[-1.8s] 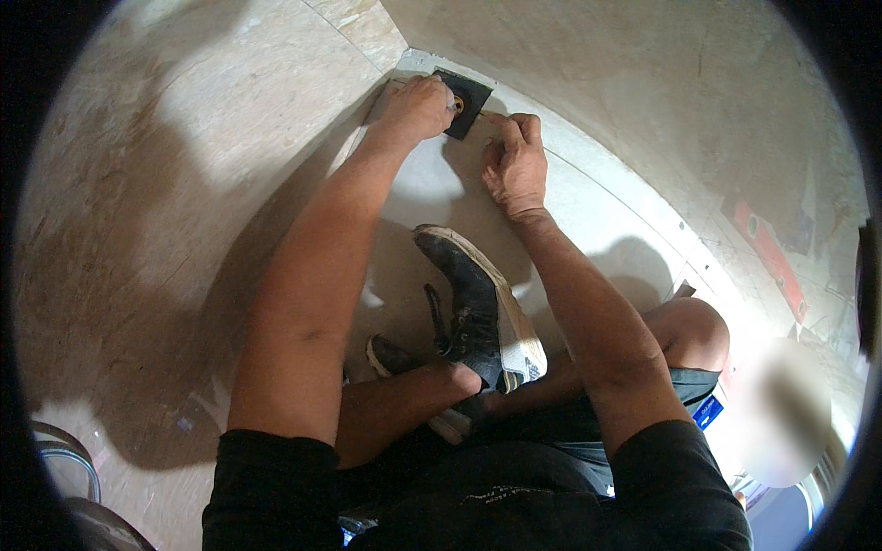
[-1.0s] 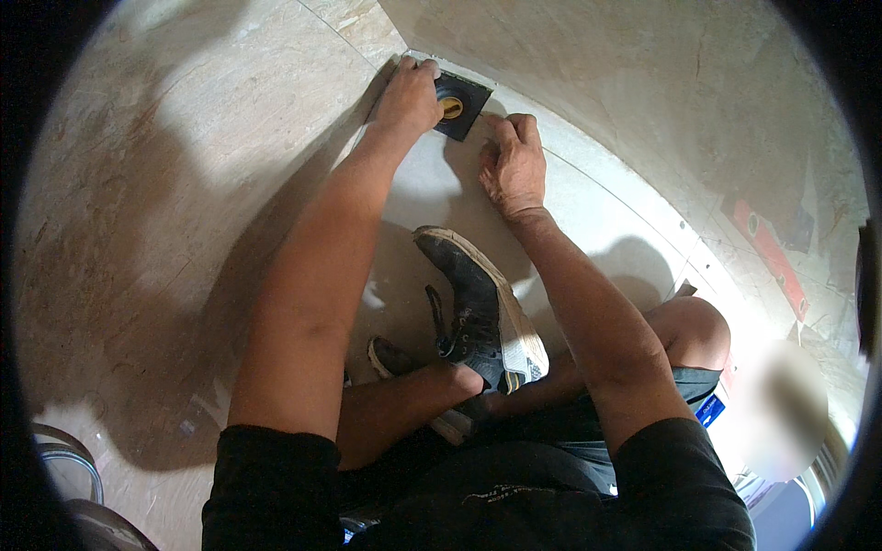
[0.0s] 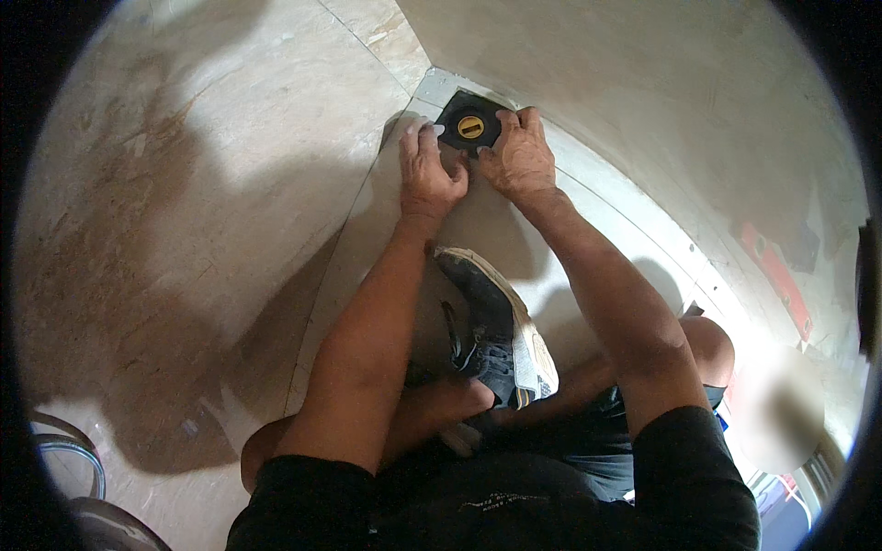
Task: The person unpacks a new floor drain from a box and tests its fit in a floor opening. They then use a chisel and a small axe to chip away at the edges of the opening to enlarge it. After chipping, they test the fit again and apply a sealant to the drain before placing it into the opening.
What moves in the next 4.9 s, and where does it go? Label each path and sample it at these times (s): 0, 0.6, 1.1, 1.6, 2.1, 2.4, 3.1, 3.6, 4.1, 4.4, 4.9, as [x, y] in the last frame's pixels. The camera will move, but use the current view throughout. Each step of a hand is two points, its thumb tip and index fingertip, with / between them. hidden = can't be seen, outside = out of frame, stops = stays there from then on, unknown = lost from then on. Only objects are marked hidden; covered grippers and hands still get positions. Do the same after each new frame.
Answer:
black square floor drain with brass center: [470, 124] [470, 124] [469, 123] [469, 123] [477, 119] [585, 199] [749, 394] [749, 352] hidden hidden hidden
left hand: [457, 158]/[435, 124] [466, 159]/[441, 131] [459, 157]/[439, 129] [469, 154]/[441, 130] [441, 146]/[428, 126] [460, 166]/[465, 151] [423, 149]/[415, 145] [300, 480]/[297, 483] [295, 485]/[290, 486] [339, 496]/[336, 496] [451, 508]/[442, 501]
right hand: [488, 152]/[505, 115] [498, 149]/[486, 127] [495, 146]/[482, 135] [496, 148]/[477, 132] [495, 132]/[494, 129] [619, 218]/[616, 207] [747, 412]/[752, 405] [761, 348]/[754, 349] [739, 250]/[738, 215] [544, 230]/[538, 208] [594, 152]/[591, 130]

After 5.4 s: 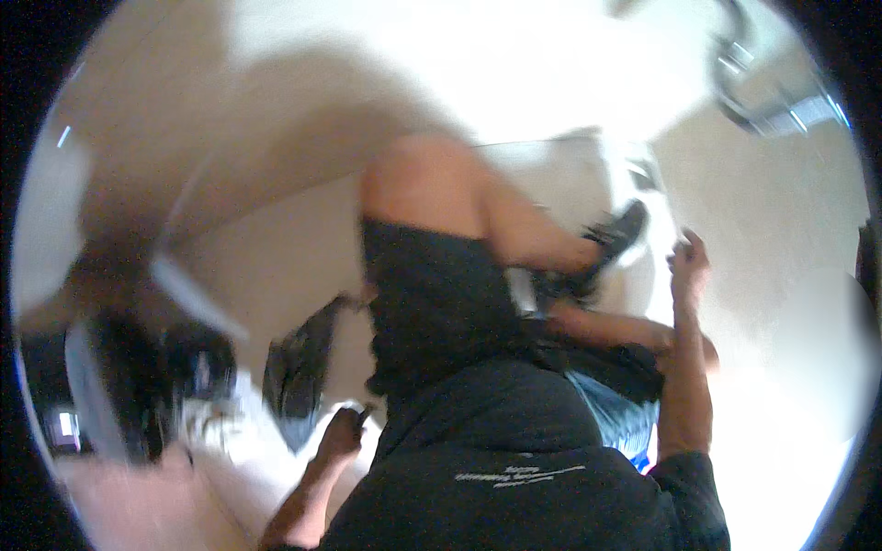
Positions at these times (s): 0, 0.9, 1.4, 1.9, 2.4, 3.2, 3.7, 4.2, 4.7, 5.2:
metal chisel: [358, 420] [746, 363] [736, 377] [689, 377] [707, 303] [663, 207] [659, 201] [634, 148] [670, 225] [686, 216]
small axe with wooden handle: hidden hidden hidden hidden hidden hidden [572, 512] [666, 398] [637, 393] [638, 367]
left hand: [361, 422]/[364, 409] [728, 321]/[726, 314] [701, 347]/[700, 339] [677, 353]/[678, 352] [707, 293]/[707, 292] [669, 206]/[670, 206] [668, 211]/[667, 209] [653, 173]/[658, 169] [660, 202]/[659, 190] [675, 199]/[668, 187]
right hand: [685, 249]/[690, 236] [554, 450]/[569, 453] [547, 449]/[566, 452] [561, 450]/[572, 459] [448, 535]/[456, 531] outside [584, 526]/[586, 521] [683, 401]/[679, 392] [647, 382]/[653, 367] [640, 362]/[642, 351]

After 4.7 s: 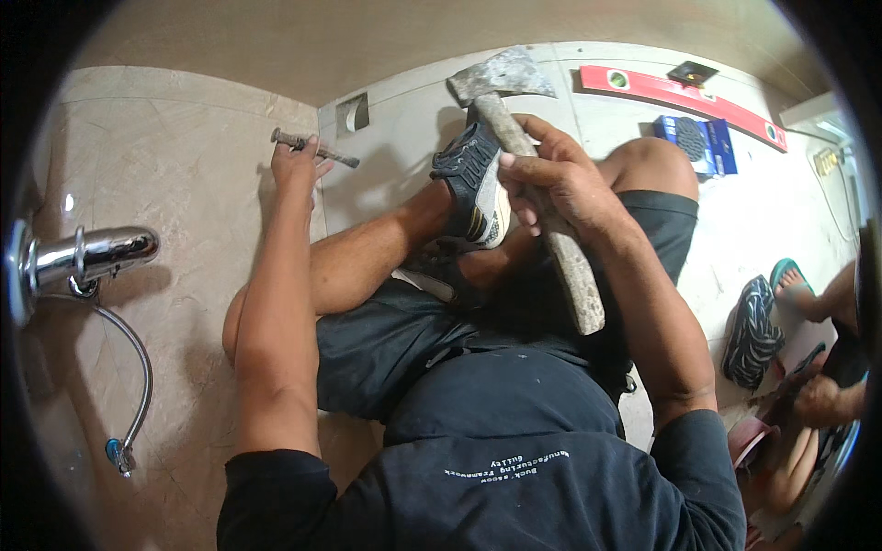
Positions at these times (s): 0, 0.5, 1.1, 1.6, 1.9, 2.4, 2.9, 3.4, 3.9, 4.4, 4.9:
metal chisel: [314, 147] [314, 122] [330, 113] [334, 117] [337, 120] [335, 122] [331, 118] [331, 120] [334, 116] [341, 110] [328, 106]
small axe with wooden handle: [531, 165] [506, 147] [475, 133] [426, 95] [375, 71] [300, 80] [281, 91] [282, 97] [293, 87] [306, 77] [321, 66]
left hand: [314, 138]/[307, 138] [313, 110]/[307, 118] [334, 103]/[327, 105] [337, 105]/[330, 106] [340, 109]/[332, 111] [338, 110]/[330, 112] [335, 108]/[325, 110] [337, 102]/[328, 108] [344, 105]/[331, 112] [344, 103]/[332, 102] [327, 100]/[321, 91]
right hand: [501, 162]/[492, 135] [491, 153]/[490, 132] [464, 148]/[468, 127] [415, 108]/[422, 90] [372, 78]/[369, 63] [301, 86]/[294, 81] [297, 87]/[289, 84] [295, 85]/[284, 86] [280, 80]/[265, 77] [326, 63]/[324, 58] [323, 67]/[321, 54]

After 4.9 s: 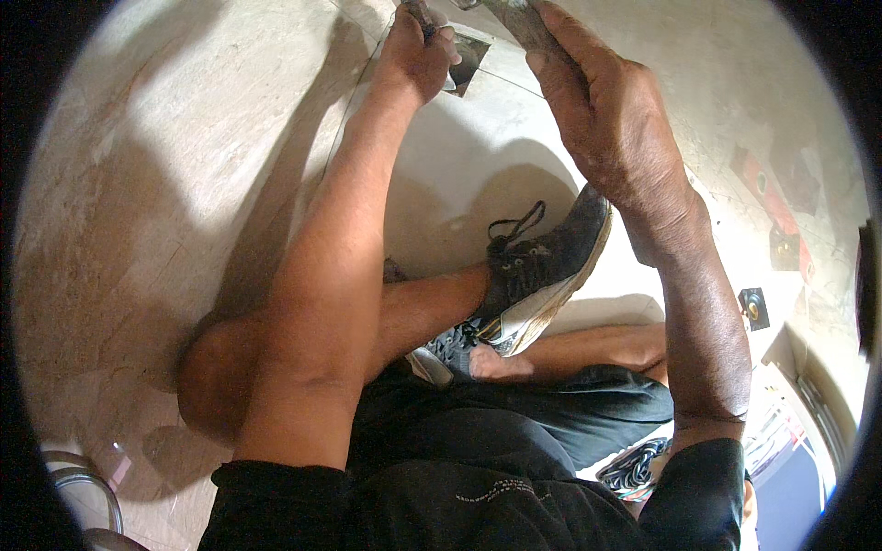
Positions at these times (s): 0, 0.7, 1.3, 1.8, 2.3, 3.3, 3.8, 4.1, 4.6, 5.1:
metal chisel: [433, 37] [453, 43] [460, 35] [461, 35] [429, 35] [421, 53] [417, 53] [415, 57] [421, 51] [425, 54]
small axe with wooden handle: [537, 34] outside [509, 1] [494, 10] [567, 34] [467, 4] [461, 2] [418, 16] hidden hidden
left hand: [436, 27]/[440, 10] [470, 40]/[456, 29] [474, 35]/[471, 10] [469, 32]/[470, 20] [434, 17]/[429, 11] [434, 29]/[424, 26] [427, 31]/[421, 29] [432, 31]/[422, 25] [436, 33]/[422, 25] [437, 36]/[425, 31]
right hand: [546, 50]/[548, 11] outside outside [526, 2]/outside [530, 0]/outside [477, 4]/outside outside [460, 18]/[453, 9] outside outside

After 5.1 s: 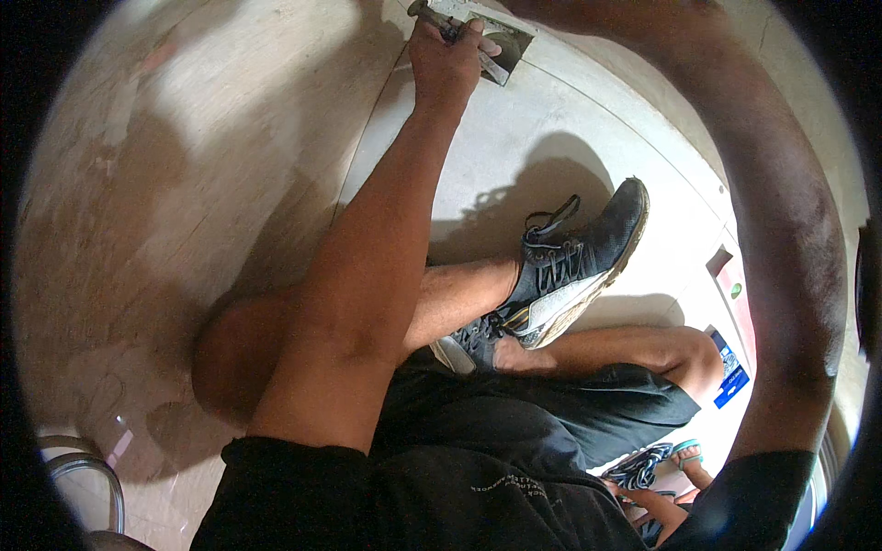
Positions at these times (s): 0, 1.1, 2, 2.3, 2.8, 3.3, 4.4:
metal chisel: [460, 41] [469, 36] [473, 29] [484, 34] [490, 35] [416, 26] [489, 64]
small axe with wooden handle: hidden hidden [610, 43] [596, 31] [557, 4] [676, 134] [657, 204]
left hand: [473, 24]/[461, 18] [483, 28]/[474, 22] [494, 28]/[483, 35] [501, 32]/[499, 31] [510, 35]/[505, 43] [436, 15]/[434, 20] [533, 83]/[511, 76]
right hand: outside outside [611, 39]/outside [601, 43]/outside [563, 14]/outside [658, 140]/[659, 137] [648, 224]/[657, 203]

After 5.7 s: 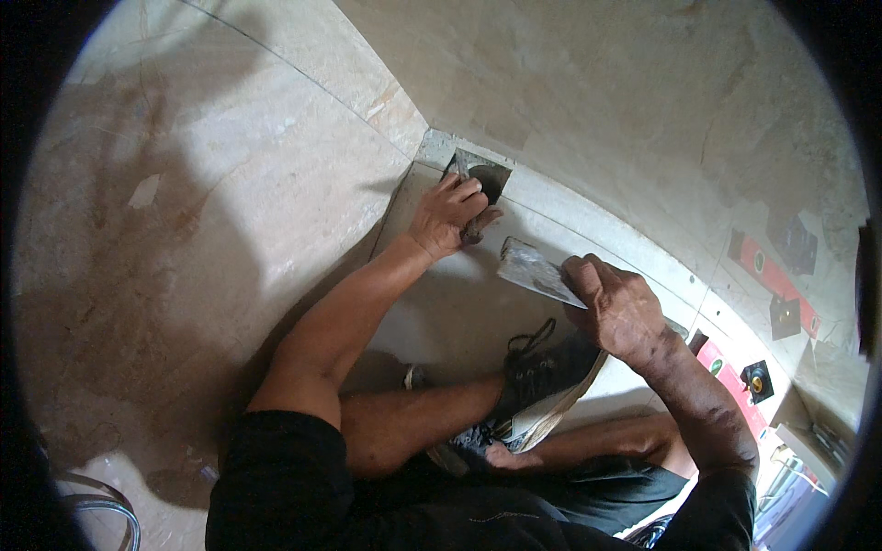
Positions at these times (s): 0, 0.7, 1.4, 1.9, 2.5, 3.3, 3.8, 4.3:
metal chisel: [466, 194] [464, 197] [462, 194] [464, 188] [473, 193] [492, 187] [478, 168] [445, 140]
small axe with wooden handle: [579, 285] [565, 287] [530, 249] [532, 255] [557, 235] [607, 254] [561, 208] [613, 229]
left hand: [496, 216]/[476, 208] [495, 214]/[475, 206] [487, 203]/[471, 198] [494, 179]/[471, 184] [497, 189]/[486, 183] [510, 182]/[497, 179] [491, 169]/[489, 161] [474, 127]/[459, 152]
right hand: [572, 298]/[575, 270] [564, 303]/[559, 269] [528, 255]/[535, 237] [528, 254]/[537, 233] [544, 248]/[557, 227] [590, 262]/[604, 254] [540, 217]/[560, 205] [598, 234]/[610, 246]

